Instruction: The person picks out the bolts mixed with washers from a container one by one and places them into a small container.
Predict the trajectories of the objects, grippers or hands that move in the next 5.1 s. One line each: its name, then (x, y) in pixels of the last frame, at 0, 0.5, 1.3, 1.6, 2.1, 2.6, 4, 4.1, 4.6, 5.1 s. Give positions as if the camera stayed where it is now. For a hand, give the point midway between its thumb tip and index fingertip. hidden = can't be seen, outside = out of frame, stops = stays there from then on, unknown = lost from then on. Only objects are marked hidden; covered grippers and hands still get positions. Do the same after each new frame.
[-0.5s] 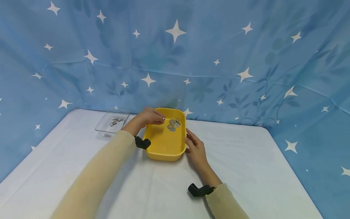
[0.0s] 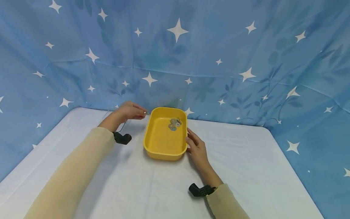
small silver bolt: (145, 113) (129, 114) (123, 120) (123, 120) hidden hidden (117, 125) stops
left hand: (148, 113) (132, 115) (125, 122) (125, 122) (125, 116) (148, 109) (179, 121) (180, 121) (180, 121) (183, 123)

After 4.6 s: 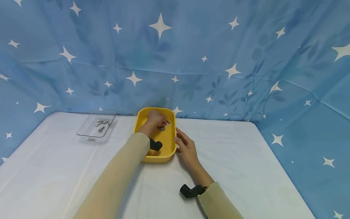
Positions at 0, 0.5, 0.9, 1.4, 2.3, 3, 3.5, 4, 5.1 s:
small silver bolt: (168, 122) (170, 123) (170, 123) (171, 122) (166, 118) (142, 114) (119, 110) (108, 115) (109, 121)
left hand: (168, 120) (171, 122) (173, 122) (174, 121) (168, 119) (145, 114) (123, 110) (110, 115) (111, 123)

